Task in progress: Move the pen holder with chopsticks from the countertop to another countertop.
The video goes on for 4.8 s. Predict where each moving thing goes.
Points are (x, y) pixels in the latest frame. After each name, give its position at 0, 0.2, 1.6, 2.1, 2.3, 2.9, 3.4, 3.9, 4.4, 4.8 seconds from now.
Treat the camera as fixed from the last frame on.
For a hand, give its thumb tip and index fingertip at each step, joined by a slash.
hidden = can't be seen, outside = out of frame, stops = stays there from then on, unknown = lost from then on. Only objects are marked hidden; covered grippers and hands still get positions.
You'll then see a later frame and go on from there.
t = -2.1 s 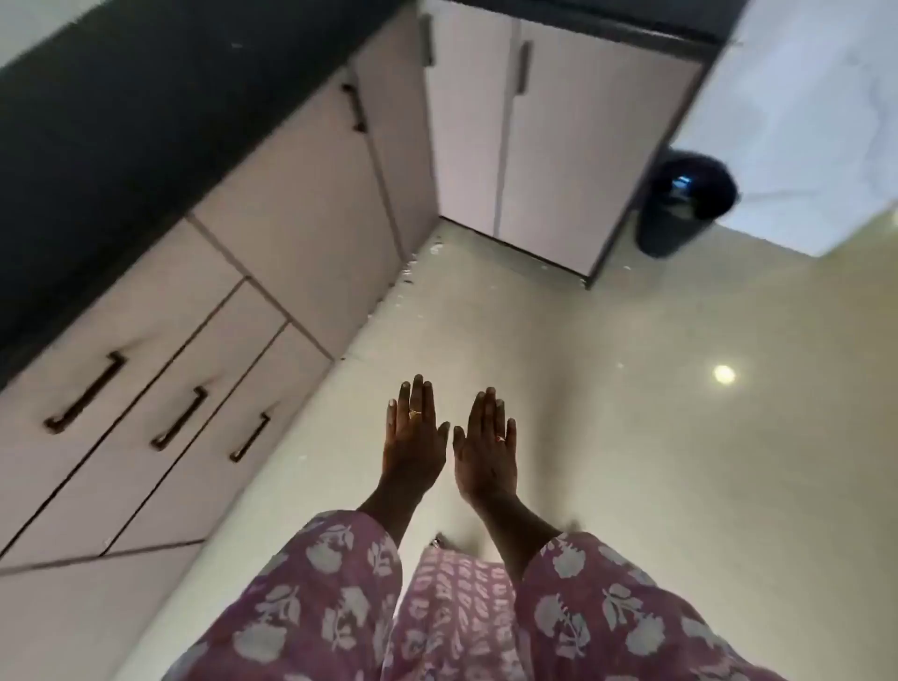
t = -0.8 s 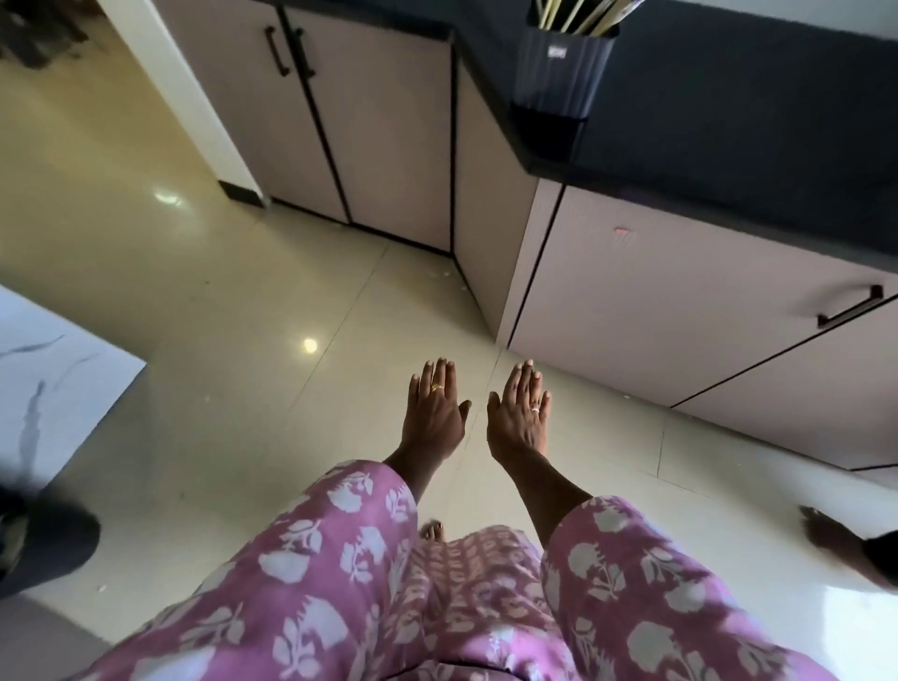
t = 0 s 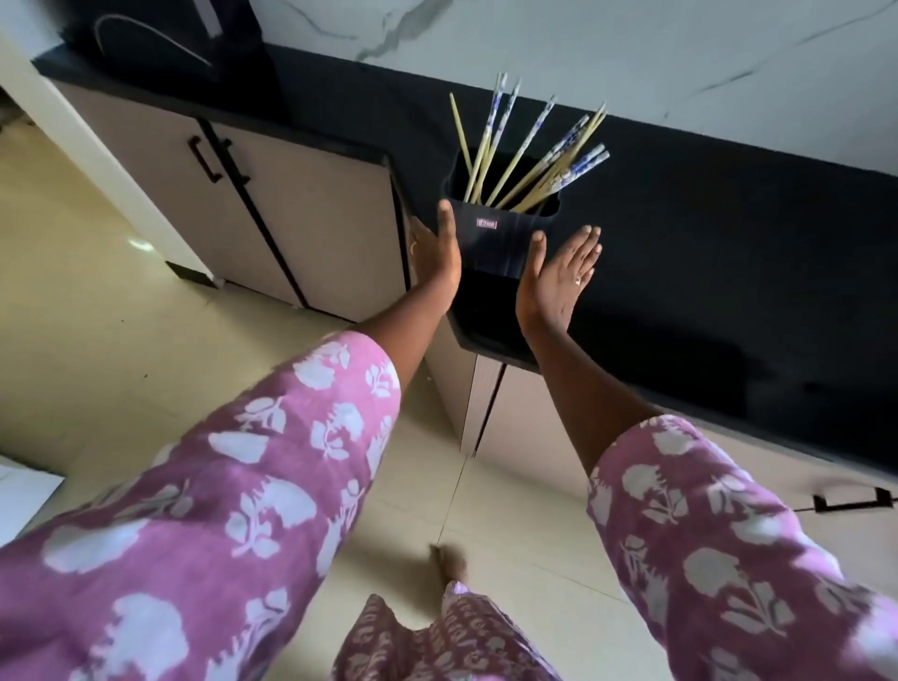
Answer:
dark ribbed pen holder: (495, 225) (492, 231) (388, 633) outside outside hidden hidden hidden hidden hidden
left hand: (444, 204)/(414, 218) (460, 179)/(440, 192) outside/(322, 674) outside outside unknown
right hand: (539, 236)/(590, 231) (551, 200)/(584, 210) outside/(432, 639) outside outside unknown

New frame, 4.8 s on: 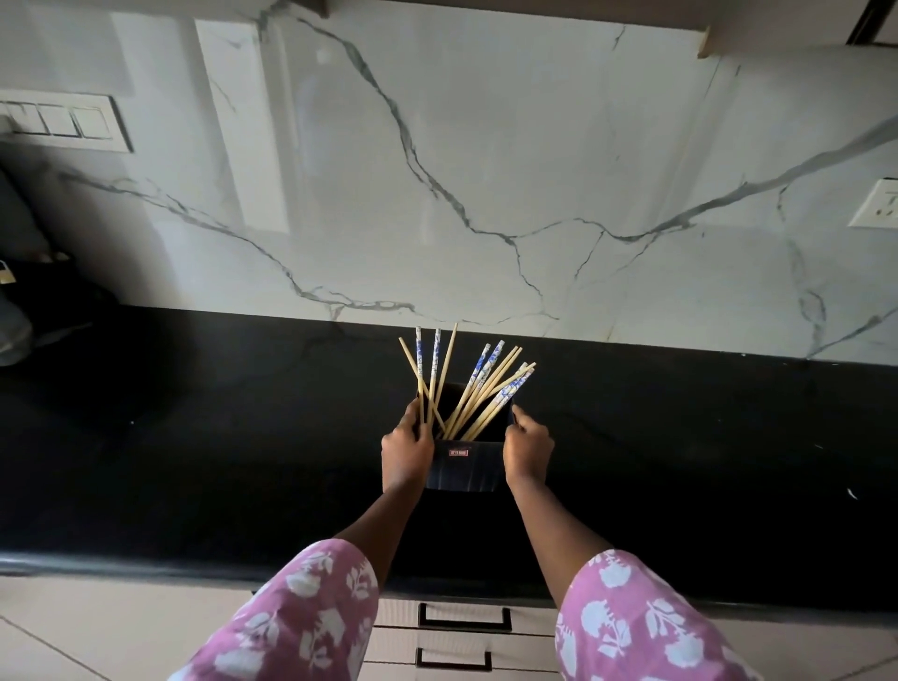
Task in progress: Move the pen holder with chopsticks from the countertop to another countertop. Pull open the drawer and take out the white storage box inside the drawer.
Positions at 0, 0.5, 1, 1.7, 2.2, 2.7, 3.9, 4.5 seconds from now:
pink-fronted drawer with black handle: (464, 616) (464, 616) (460, 607) (455, 623) (461, 626) outside outside outside
left hand: (419, 423)/(415, 397) (416, 472)/(421, 462) (456, 640)/(468, 612) (444, 652)/(447, 615) outside outside outside outside
right hand: (517, 434)/(517, 410) (513, 476)/(529, 452) (490, 653)/(479, 624) (485, 647)/(477, 623) outside outside outside outside

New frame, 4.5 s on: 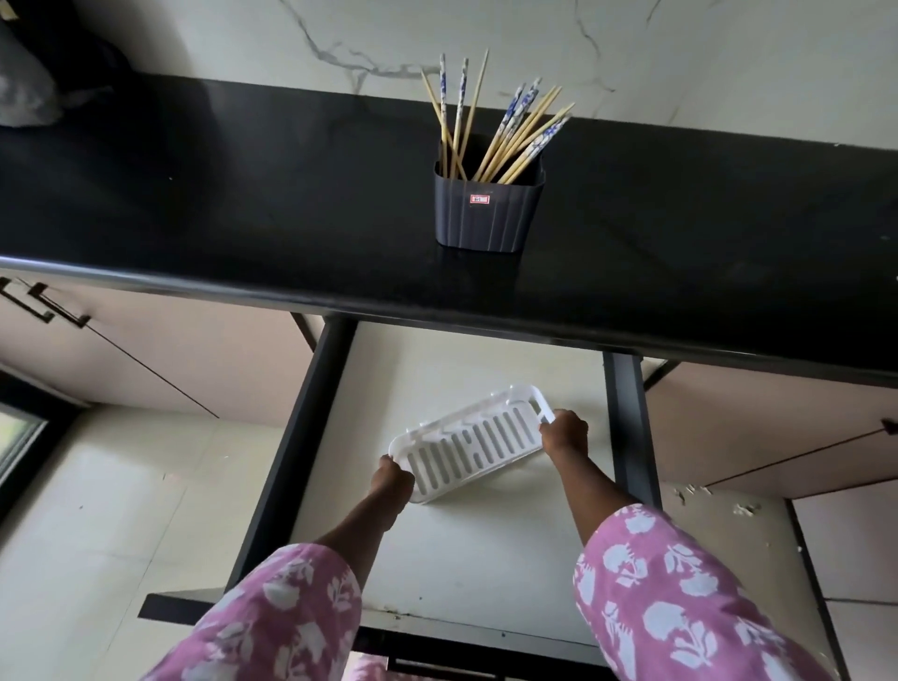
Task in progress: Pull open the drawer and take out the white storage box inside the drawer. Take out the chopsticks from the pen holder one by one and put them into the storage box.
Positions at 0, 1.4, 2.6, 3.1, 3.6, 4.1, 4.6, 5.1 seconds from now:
dark ribbed pen holder: (485, 199) (485, 199) (499, 211) (530, 225) stops
white slotted storage box: (470, 444) (467, 480) stops
wooden chopstick with blue-white end: (459, 117) (459, 117) (459, 117) (459, 117) (518, 140) (569, 104) (610, 126) (532, 234)
left hand: (398, 486)/(400, 468) (363, 460)/(374, 427) (418, 294)/(401, 264) (417, 292)/(411, 265) (417, 291)/(412, 266) (424, 289)/(411, 267) (518, 125)/(520, 126) (484, 160)/(506, 181)
right hand: (549, 426)/(547, 424) (557, 483)/(563, 496) (543, 197)/(533, 198) (579, 205)/(570, 210) (510, 171)/(525, 171) (557, 121)/(556, 135) (608, 129)/(609, 131) (548, 244)/(549, 236)

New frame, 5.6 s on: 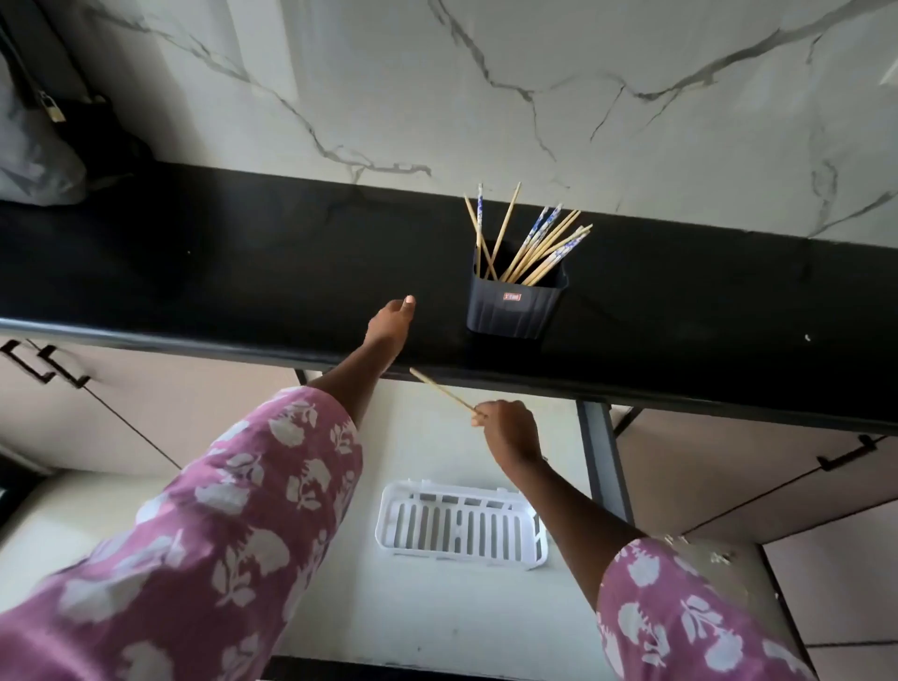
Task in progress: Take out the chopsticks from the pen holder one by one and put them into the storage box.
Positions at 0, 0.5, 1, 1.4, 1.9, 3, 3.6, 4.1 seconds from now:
wooden chopstick with blue-white end: (473, 410) (462, 527) (459, 521) stops
wooden chopstick with blue-white end: (478, 232) (478, 232) (478, 232) (478, 232) (478, 232) (507, 204) (573, 226) (549, 283)
left hand: (409, 298)/(406, 310) (405, 352)/(399, 325) (411, 351)/(400, 323) (413, 349)/(401, 323) (412, 350)/(401, 325) (412, 348)/(401, 322) (504, 263)/(491, 253) (496, 233)/(504, 245)
right hand: (482, 418)/(472, 417) (471, 524)/(469, 531) (475, 522)/(461, 518) (473, 507)/(459, 500) (498, 289)/(487, 285) (509, 190)/(511, 199) (600, 223)/(599, 234) (569, 285)/(570, 306)

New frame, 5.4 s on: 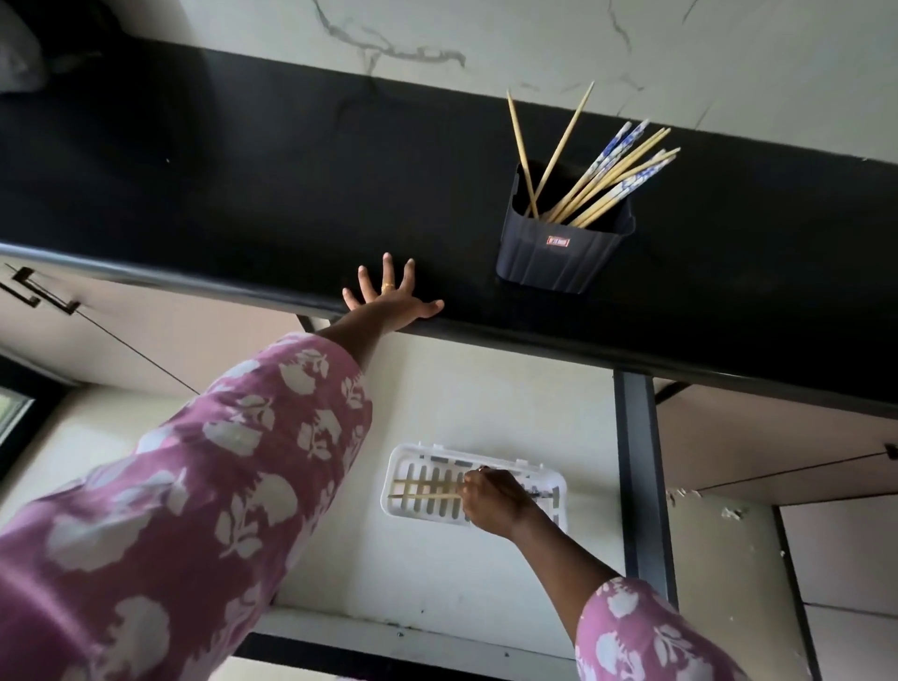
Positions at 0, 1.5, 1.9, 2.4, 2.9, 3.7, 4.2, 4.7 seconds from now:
wooden chopstick with blue-white end: (522, 154) (522, 154) (523, 136) (604, 20) (488, 333) (471, 489) (467, 498) (467, 498)
right hand: (492, 551)/(494, 533) (553, 162)/(554, 163) (543, 177)/(550, 168) (584, 70)/(582, 79) (498, 353)/(493, 345) (485, 486)/(483, 496) (477, 492)/(479, 496) (537, 229)/(539, 246)

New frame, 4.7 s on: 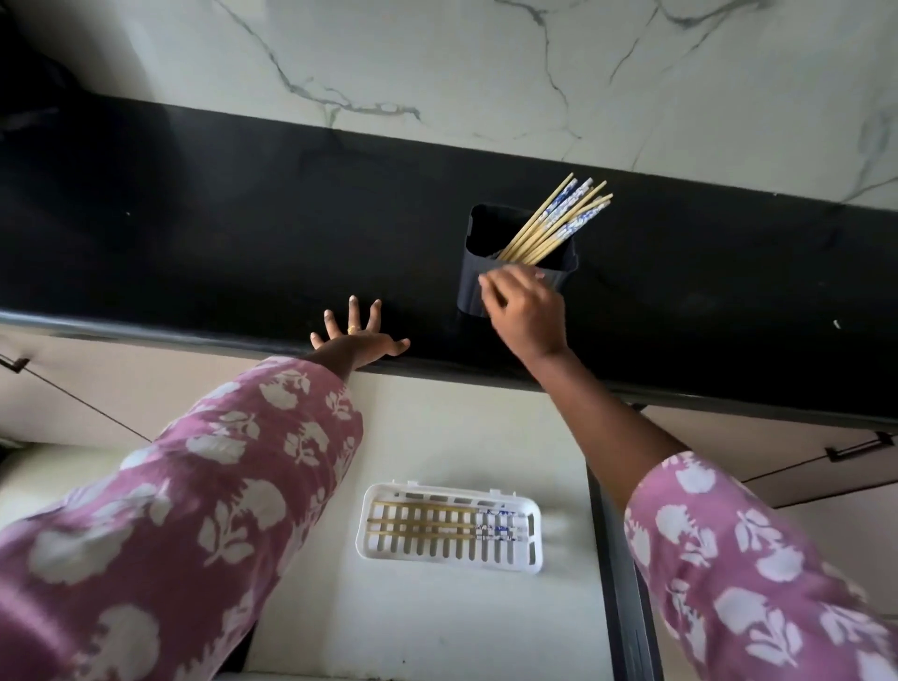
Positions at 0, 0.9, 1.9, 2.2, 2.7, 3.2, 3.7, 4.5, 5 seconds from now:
wooden chopstick with blue-white end: (535, 218) (538, 212) (607, 190) (573, 249) (526, 313) (450, 478) (452, 526) (448, 520) (448, 520)
left hand: (410, 341)/(378, 309) (409, 343)/(378, 306) (538, 274)/(537, 253) (531, 317)/(539, 316) (499, 372)/(502, 366) (384, 322)/(350, 300) (411, 345)/(358, 299) stops
right hand: (491, 273)/(494, 288) (532, 231)/(521, 231) (594, 215)/(577, 220) (592, 282)/(592, 231) (517, 324)/(521, 312) (452, 481)/(443, 474) (465, 532)/(468, 548) (508, 348)/(501, 342) (585, 208)/(587, 229)

